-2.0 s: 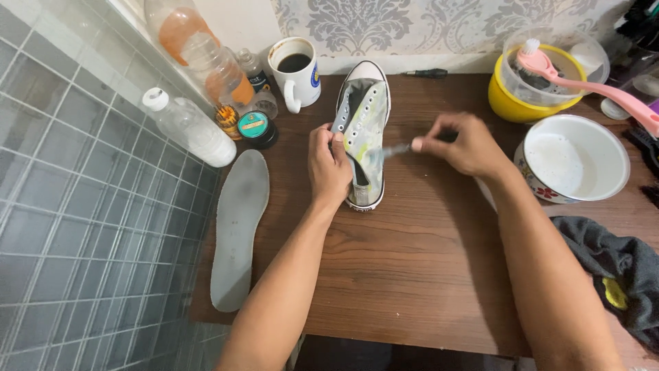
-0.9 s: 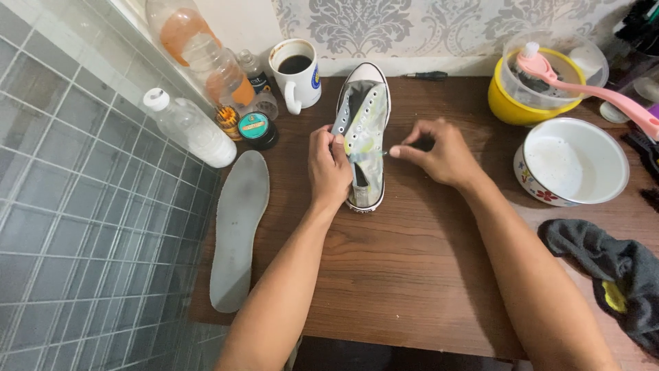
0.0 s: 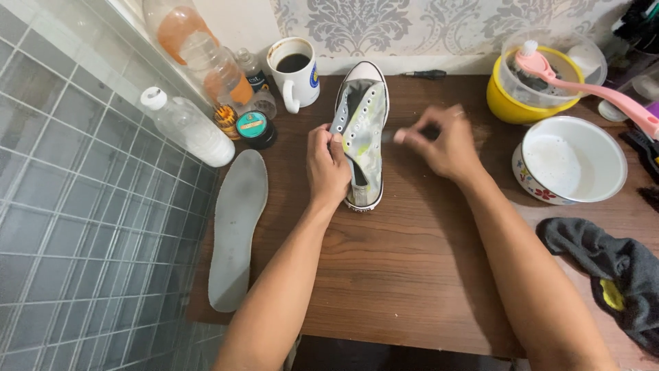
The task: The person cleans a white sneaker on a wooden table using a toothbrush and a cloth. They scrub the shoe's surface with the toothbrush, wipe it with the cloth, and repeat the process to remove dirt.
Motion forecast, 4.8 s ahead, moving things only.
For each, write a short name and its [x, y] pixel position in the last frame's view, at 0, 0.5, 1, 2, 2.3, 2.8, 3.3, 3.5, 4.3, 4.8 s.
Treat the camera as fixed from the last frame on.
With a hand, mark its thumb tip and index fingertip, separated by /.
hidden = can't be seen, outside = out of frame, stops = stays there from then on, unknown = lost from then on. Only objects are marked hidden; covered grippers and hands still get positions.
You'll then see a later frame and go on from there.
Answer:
teal toothbrush: [394, 137] [397, 151] [399, 150] [403, 165] [412, 150] [414, 145] [411, 139] [409, 145] [415, 147] [414, 160]
right hand: [399, 136]/[412, 129] [398, 152]/[411, 147] [402, 151]/[415, 143] [404, 167]/[419, 158] [416, 153]/[432, 148] [418, 147]/[435, 142] [415, 139]/[431, 136] [414, 147]/[431, 148] [418, 143]/[435, 145] [415, 162]/[428, 155]

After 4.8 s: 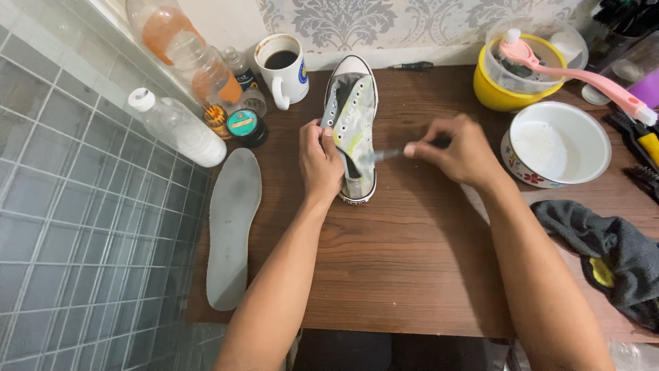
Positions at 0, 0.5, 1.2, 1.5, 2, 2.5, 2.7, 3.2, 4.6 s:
teal toothbrush: [405, 150] [397, 155] [399, 144] [397, 149] [399, 148] [394, 125] [384, 134] [386, 111] [386, 91]
right hand: [406, 153]/[419, 146] [399, 155]/[414, 148] [400, 141]/[415, 138] [401, 148]/[414, 146] [400, 149]/[412, 141] [398, 123]/[411, 120] [385, 133]/[399, 130] [388, 110]/[402, 108] [387, 88]/[407, 99]

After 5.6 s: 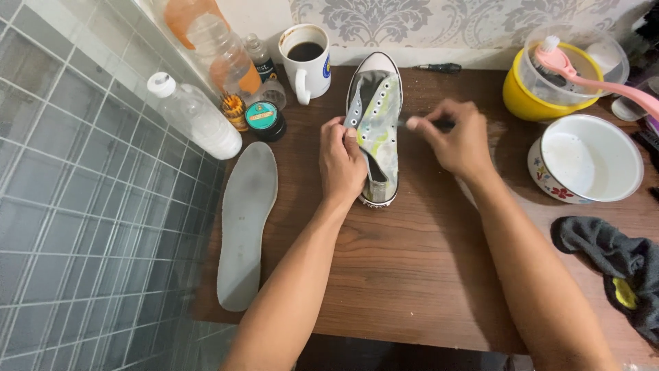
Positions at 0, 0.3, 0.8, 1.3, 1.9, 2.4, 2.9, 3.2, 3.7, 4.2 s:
teal toothbrush: [408, 124] [403, 128] [401, 135] [408, 124] [400, 135] [402, 130] [407, 129] [404, 129] [403, 126] [409, 112]
right hand: [412, 122]/[427, 122] [410, 127]/[423, 123] [401, 134]/[416, 132] [413, 125]/[430, 124] [402, 135]/[420, 129] [407, 130]/[425, 125] [414, 128]/[428, 123] [407, 128]/[422, 124] [409, 126]/[423, 124] [417, 109]/[430, 110]

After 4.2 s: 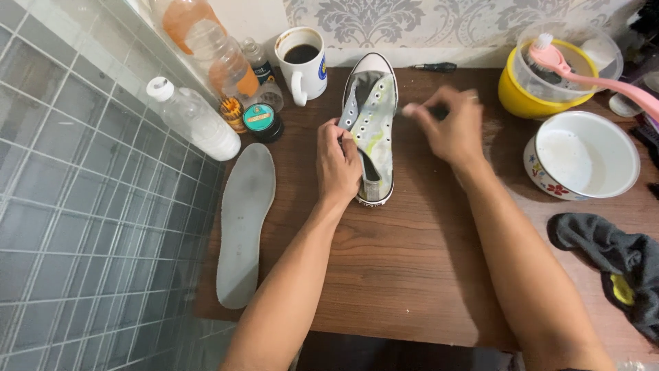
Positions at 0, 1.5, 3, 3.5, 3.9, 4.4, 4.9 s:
teal toothbrush: [404, 111] [423, 117] [552, 129] [622, 188] [623, 179] stops
gray and green cloth: [615, 268] [615, 268] [615, 268] [615, 268] [615, 268] [539, 256] [422, 92]
right hand: [411, 109]/[424, 109] [431, 115]/[442, 120] [576, 157]/[570, 136] [633, 196]/[625, 176] outside [534, 268]/[566, 264] [427, 86]/[441, 57]

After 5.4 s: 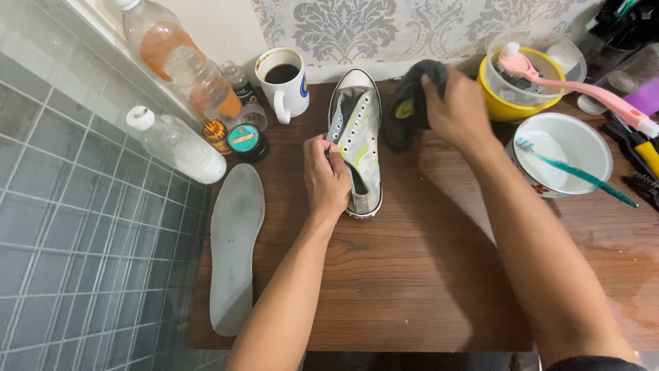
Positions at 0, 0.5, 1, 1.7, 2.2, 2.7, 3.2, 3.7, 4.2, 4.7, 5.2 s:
gray and green cloth: [412, 103] [448, 159] [451, 166] [504, 206] [490, 213] [469, 195] [400, 165] [382, 145] [378, 146] [384, 154] [407, 149]
right hand: [426, 77]/[431, 80] [467, 79]/[459, 108] [494, 159]/[469, 137] [529, 188]/[515, 162] [538, 223]/[507, 152] [496, 170]/[485, 160] [385, 159]/[379, 163] [368, 176]/[352, 147] [370, 181]/[354, 155] [380, 196]/[362, 180] [405, 141]/[399, 148]

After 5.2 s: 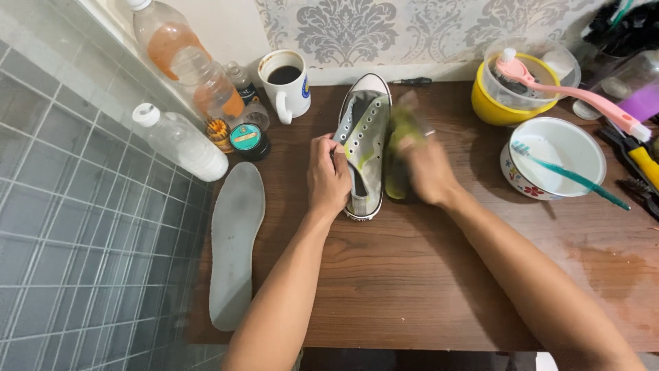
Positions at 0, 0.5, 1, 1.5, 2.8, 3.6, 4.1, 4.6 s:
gray and green cloth: [404, 149] [408, 140] [383, 127] [409, 117] [419, 163] [399, 157] [404, 153] [408, 161]
right hand: [402, 142]/[396, 149] [403, 107]/[393, 127] [364, 120]/[374, 88] [406, 103]/[401, 82] [455, 143]/[436, 149] [400, 147]/[393, 152] [415, 143]/[401, 157] [423, 145]/[403, 160]

